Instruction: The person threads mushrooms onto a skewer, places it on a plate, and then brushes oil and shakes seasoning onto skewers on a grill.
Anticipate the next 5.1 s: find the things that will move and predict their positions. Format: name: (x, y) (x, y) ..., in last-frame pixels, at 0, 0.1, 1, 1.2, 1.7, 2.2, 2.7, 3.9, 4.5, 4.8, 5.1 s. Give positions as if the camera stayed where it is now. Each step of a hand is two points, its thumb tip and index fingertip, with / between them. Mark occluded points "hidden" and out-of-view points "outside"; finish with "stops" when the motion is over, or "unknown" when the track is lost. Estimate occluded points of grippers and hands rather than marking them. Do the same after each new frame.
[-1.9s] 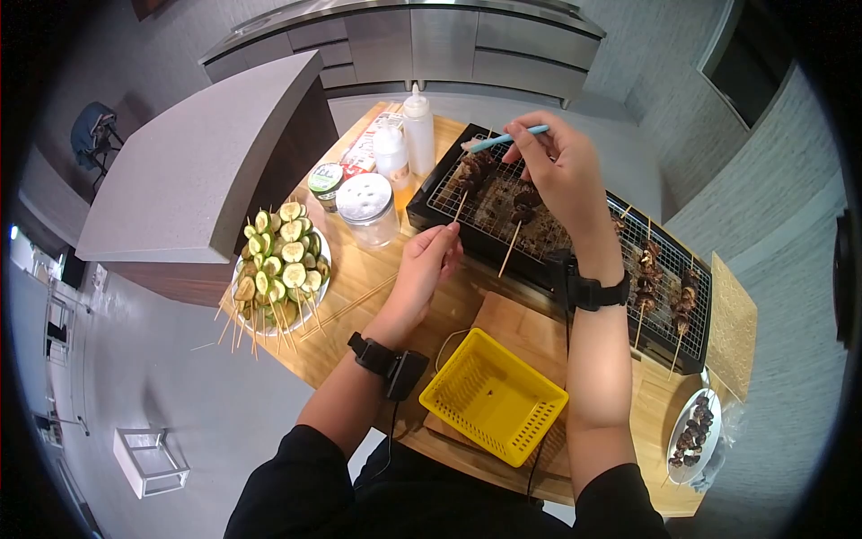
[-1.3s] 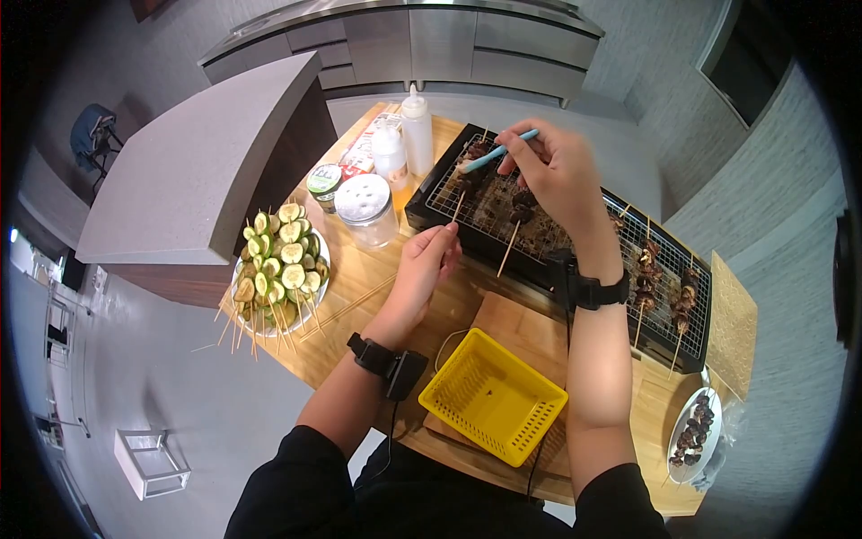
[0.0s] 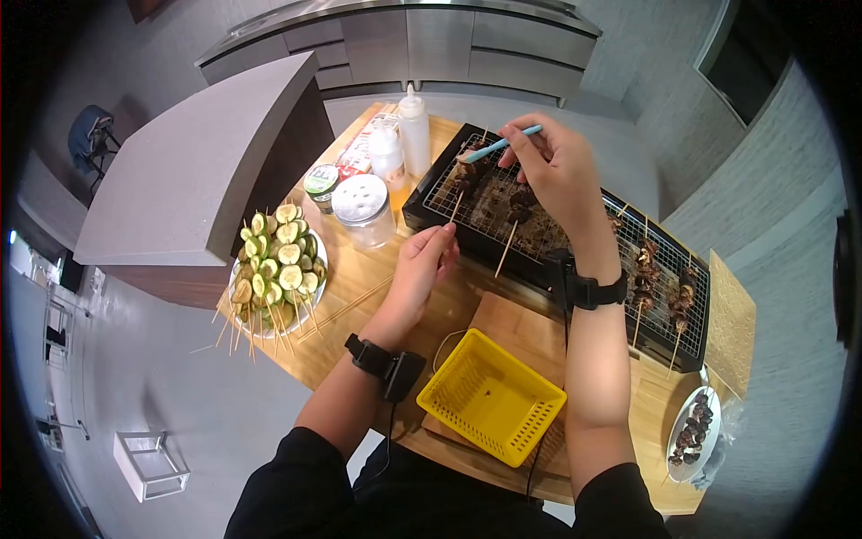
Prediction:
light blue basting brush: (497, 144) (496, 144) (531, 138) (578, 148) (587, 187) (596, 206) (590, 210) (583, 196) stops
dark mushroom skewer: (520, 208) (520, 208) (520, 208) (520, 208) (528, 207) (536, 208) stops
right hand: (509, 133)/(506, 139) (510, 132)/(507, 139) (555, 127)/(545, 131) (606, 139)/(594, 144) (611, 184)/(601, 184) (622, 207)/(610, 203) (610, 218)/(601, 209) (604, 205)/(595, 193) (603, 210)/(593, 201) (601, 210)/(594, 197) (595, 216)/(594, 199)

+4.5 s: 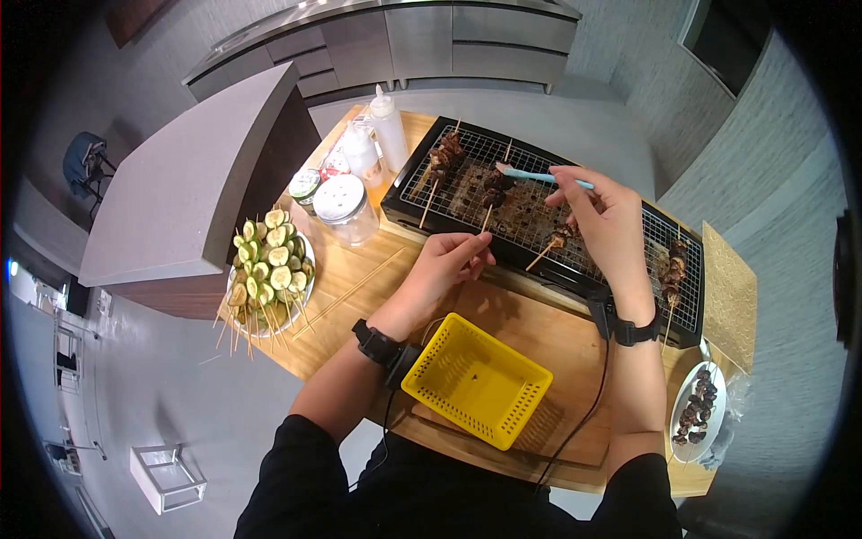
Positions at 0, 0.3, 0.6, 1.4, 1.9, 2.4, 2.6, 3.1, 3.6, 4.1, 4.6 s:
light blue basting brush: (541, 177) (539, 177) (538, 178) (539, 196) (536, 206) (544, 183) (543, 182) (535, 190) (543, 202) (546, 192) (550, 181)
right hand: (562, 185)/(553, 177) (560, 185)/(554, 173) (556, 192)/(555, 176) (562, 198)/(557, 190) (558, 211)/(555, 199) (568, 189)/(560, 179) (564, 187)/(559, 177) (553, 200)/(552, 188) (563, 205)/(563, 195) (567, 197)/(565, 186) (570, 188)/(566, 180)

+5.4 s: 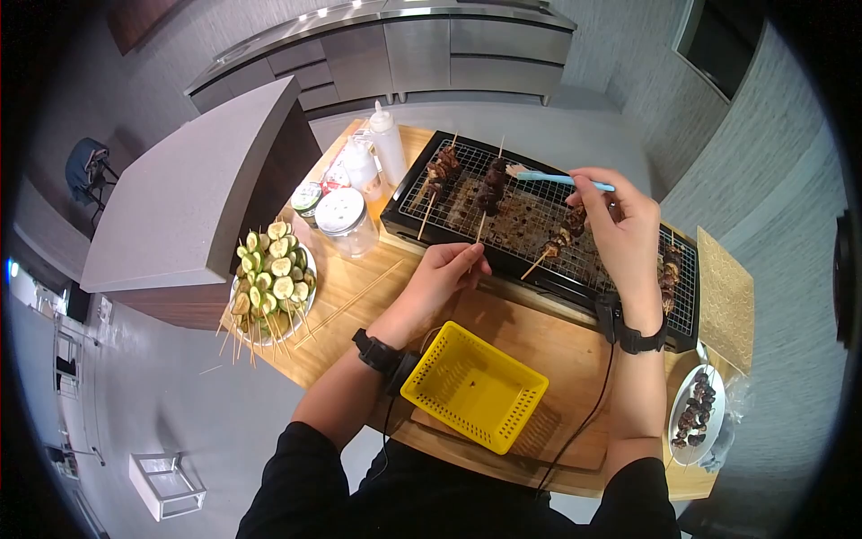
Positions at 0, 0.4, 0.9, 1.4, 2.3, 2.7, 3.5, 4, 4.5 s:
light blue basting brush: (559, 179) (536, 203) (527, 207) (534, 202) (527, 205) (534, 185) (575, 199) (695, 234) (650, 253)
long mushroom skewer: (566, 233) (566, 233) (566, 233) (566, 233) (566, 233) (566, 233) (566, 233) (566, 233) (636, 274)
left hand: (478, 243)/(486, 271) (479, 244)/(487, 273) (479, 246)/(484, 276) (479, 247)/(483, 276) (480, 247)/(483, 275) (479, 246)/(484, 275) (479, 247)/(477, 281) (497, 282)/(491, 303) (541, 283)/(520, 290)
right hand: (581, 184)/(576, 174) (557, 203)/(555, 194) (549, 208)/(548, 199) (554, 203)/(552, 196) (547, 205)/(548, 199) (552, 196)/(550, 186) (601, 209)/(595, 197) (723, 251)/(714, 237) (671, 257)/(664, 246)

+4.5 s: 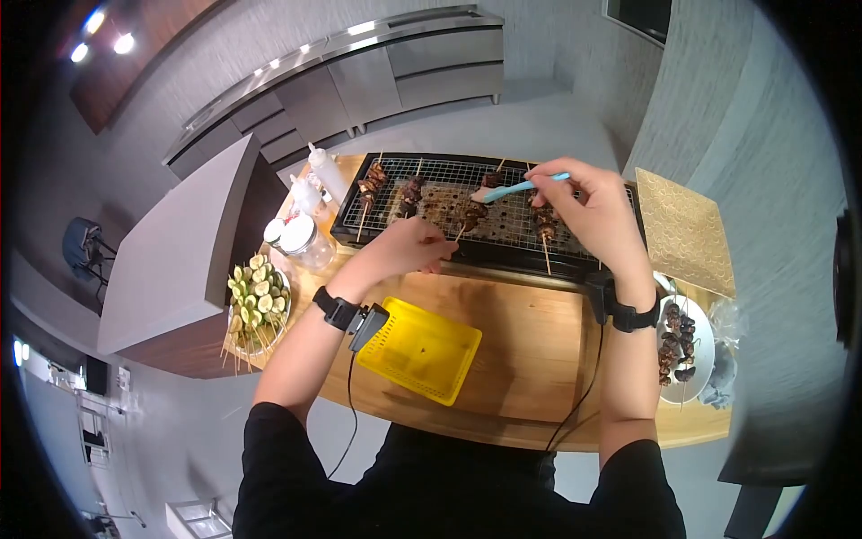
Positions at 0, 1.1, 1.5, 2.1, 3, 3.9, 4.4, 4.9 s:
light blue basting brush: (520, 186) (482, 201) (491, 192) (486, 187) (494, 188) (517, 189) (523, 218) (491, 196)
long mushroom skewer: (480, 201) (456, 185) (472, 202) (461, 196) (464, 201) (470, 205) stops
left hand: (453, 247)/(442, 259) (447, 246)/(447, 254) (445, 249)/(448, 255) (433, 246)/(440, 247) (449, 250)/(453, 251) (457, 250)/(466, 257) stops
right hand: (541, 182)/(535, 177) (505, 193)/(500, 188) (515, 189)/(506, 184) (509, 186)/(502, 177) (508, 190)/(508, 182) (536, 182)/(536, 176) (527, 204)/(531, 203) (504, 197)/(504, 192)

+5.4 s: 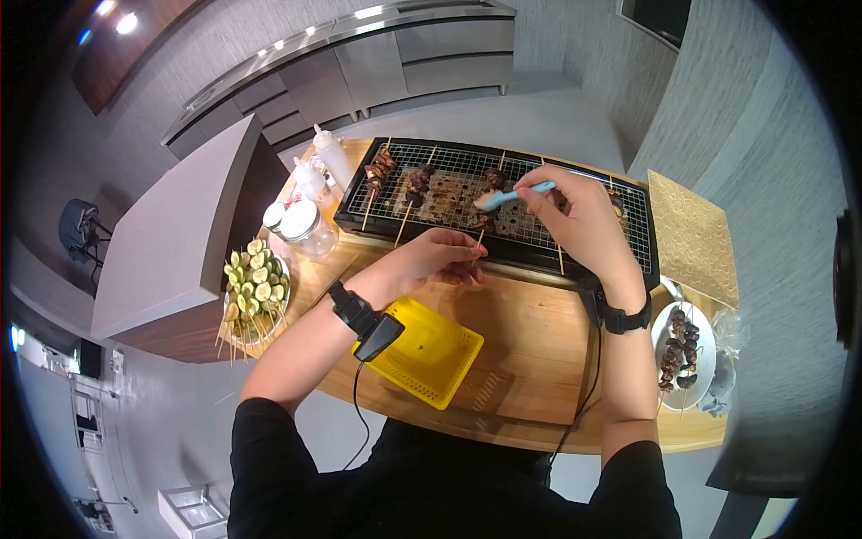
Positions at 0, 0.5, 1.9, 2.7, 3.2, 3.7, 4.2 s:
light blue basting brush: (513, 195) (520, 182) (511, 207) (531, 180) (550, 158) (536, 168) (509, 201)
right hand: (529, 195)/(526, 189) (533, 183)/(533, 175) (523, 202)/(523, 196) (544, 174)/(541, 170) (564, 160)/(562, 156) (552, 173)/(546, 168) (522, 200)/(519, 194)

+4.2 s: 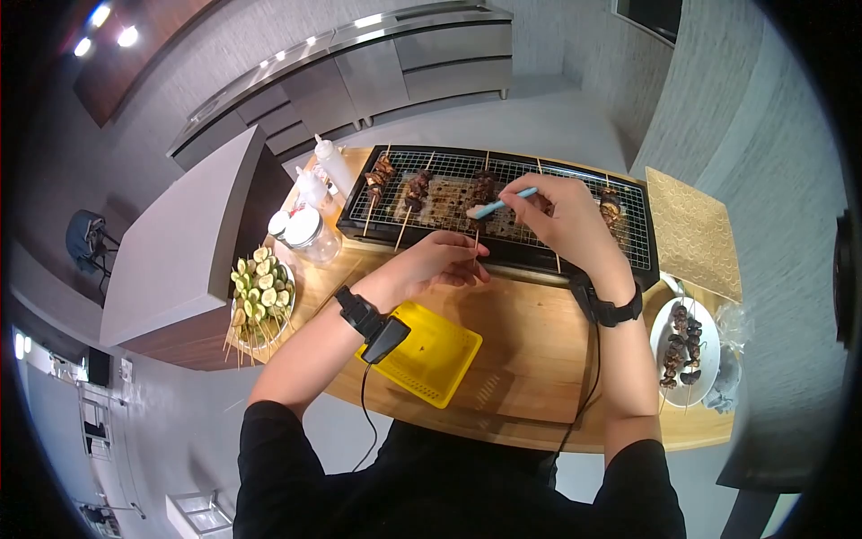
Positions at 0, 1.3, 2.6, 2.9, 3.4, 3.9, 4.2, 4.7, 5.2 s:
light blue basting brush: (501, 202) (512, 187) (534, 177) (524, 178) (506, 205) (504, 187) (503, 181) (607, 161) (620, 191)
left hand: (475, 248)/(484, 255) (475, 248)/(484, 255) (480, 247)/(484, 254) (479, 245)/(485, 251) (472, 243)/(482, 249) (471, 243)/(480, 251) (473, 244)/(482, 254) (481, 269)/(491, 290) (556, 266)/(563, 272)
right hand: (513, 200)/(511, 194) (522, 181)/(524, 179) (547, 166)/(542, 169) (538, 170)/(537, 173) (517, 192)/(518, 193) (514, 183)/(515, 178) (517, 180)/(516, 174) (626, 166)/(618, 158) (636, 186)/(632, 186)

